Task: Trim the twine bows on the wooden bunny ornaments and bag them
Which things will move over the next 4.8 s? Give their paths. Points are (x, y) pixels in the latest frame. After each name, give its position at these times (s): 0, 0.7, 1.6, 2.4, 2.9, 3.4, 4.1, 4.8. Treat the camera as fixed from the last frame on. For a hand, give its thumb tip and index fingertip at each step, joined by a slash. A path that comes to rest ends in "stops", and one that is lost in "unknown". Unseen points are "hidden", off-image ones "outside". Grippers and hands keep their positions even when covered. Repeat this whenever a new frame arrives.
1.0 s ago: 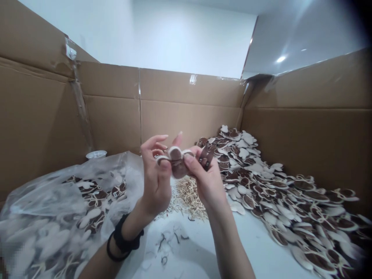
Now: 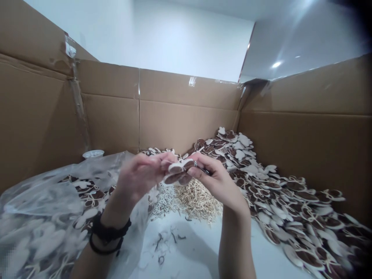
brown and white bunny ornament: (180, 170) (183, 186) (204, 145) (174, 155) (166, 156) (171, 153) (173, 169) (160, 147)
dark metal thread snips: hidden hidden hidden (197, 165) (191, 168) (204, 173) (235, 186) hidden
left hand: (159, 159)/(168, 171) (175, 167)/(168, 183) (175, 167)/(174, 181) (174, 149)/(179, 155) (169, 149)/(176, 160) (178, 154)/(176, 164) (163, 162)/(186, 168) (160, 145)/(162, 152)
right hand: (186, 169)/(184, 173) (183, 172)/(188, 186) (213, 138)/(208, 145) (174, 164)/(183, 154) (171, 164)/(186, 166) (179, 154)/(183, 166) (220, 170)/(222, 197) (172, 157)/(174, 164)

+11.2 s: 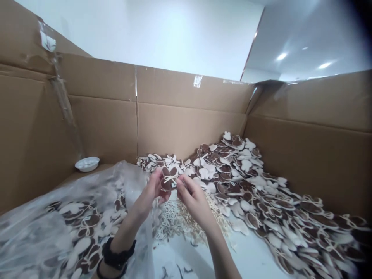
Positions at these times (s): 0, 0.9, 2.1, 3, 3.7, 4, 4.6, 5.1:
brown and white bunny ornament: (169, 178) (174, 174) (170, 173) (179, 177) (177, 178) (174, 181) (179, 179) (177, 177)
dark metal thread snips: hidden hidden (205, 184) (195, 189) (194, 190) (188, 183) (189, 187) (189, 191)
left hand: (163, 168)/(171, 183) (173, 177)/(175, 188) (170, 172)/(169, 191) (177, 177)/(175, 194) (175, 176)/(169, 193) (173, 174)/(166, 190) (177, 181)/(175, 197) (175, 177)/(173, 197)
right hand: (176, 180)/(179, 192) (176, 180)/(178, 191) (192, 176)/(196, 192) (179, 179)/(188, 196) (177, 181)/(186, 198) (173, 176)/(181, 191) (180, 188)/(192, 198) (176, 184)/(184, 193)

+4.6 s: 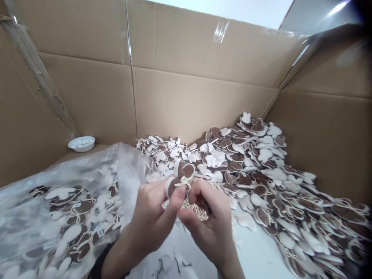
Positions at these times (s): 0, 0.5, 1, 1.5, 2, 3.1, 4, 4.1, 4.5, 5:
brown and white bunny ornament: (182, 181) (179, 175) (183, 174) (176, 178) (177, 176) (171, 177) (158, 167) (161, 168) (167, 165) (176, 170)
dark metal thread snips: (196, 193) (197, 200) (202, 206) (198, 205) (204, 203) (200, 199) hidden hidden hidden (197, 184)
left hand: (179, 183)/(174, 206) (176, 176)/(172, 204) (173, 173)/(175, 204) (181, 177)/(177, 196) (179, 172)/(168, 194) (164, 169)/(157, 192) (154, 169)/(161, 200) (155, 171)/(160, 201) (161, 172)/(165, 191) (174, 172)/(180, 174)
right hand: (184, 205)/(201, 215) (176, 188)/(189, 201) (179, 188)/(187, 206) (178, 189)/(192, 207) (181, 184)/(186, 209) (174, 181)/(173, 205) (199, 166)/(200, 185) (193, 167)/(192, 180) (175, 174)/(181, 186) (183, 170)/(183, 182)

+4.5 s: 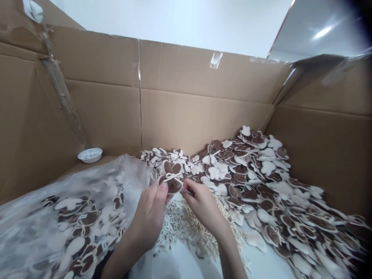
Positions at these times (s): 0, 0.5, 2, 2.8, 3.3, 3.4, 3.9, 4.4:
brown and white bunny ornament: (171, 177) (180, 181) (175, 178) (197, 177) (197, 177) (198, 177) (194, 180) (195, 179)
left hand: (167, 183)/(170, 201) (179, 183)/(184, 185) (173, 183)/(173, 197) (216, 224)/(224, 221) (225, 234)/(229, 229) (226, 236)/(231, 235) (218, 235)/(225, 236) (225, 236)/(228, 233)
right hand: (179, 186)/(185, 197) (187, 181)/(187, 193) (176, 189)/(178, 176) (195, 175)/(194, 175) (196, 176)/(194, 175) (197, 176)/(195, 175) (193, 180)/(191, 178) (193, 180)/(192, 179)

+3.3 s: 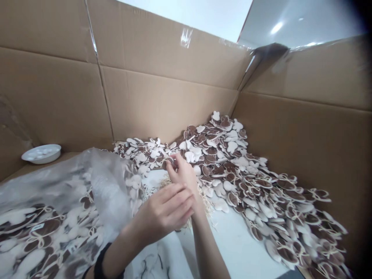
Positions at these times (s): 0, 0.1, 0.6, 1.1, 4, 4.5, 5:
dark metal thread snips: hidden hidden hidden hidden hidden (101, 210) (184, 194)
brown and white bunny ornament: hidden hidden hidden hidden hidden (77, 215) (152, 189)
left hand: (192, 210)/(196, 205) (193, 212)/(197, 209) (187, 212)/(192, 212) (192, 212)/(195, 208) unknown
right hand: (169, 162)/(167, 161) (169, 162)/(168, 161) (166, 166)/(165, 165) (166, 166)/(166, 165) (80, 223)/(79, 218) (97, 214)/(85, 213) (168, 192)/(162, 184)

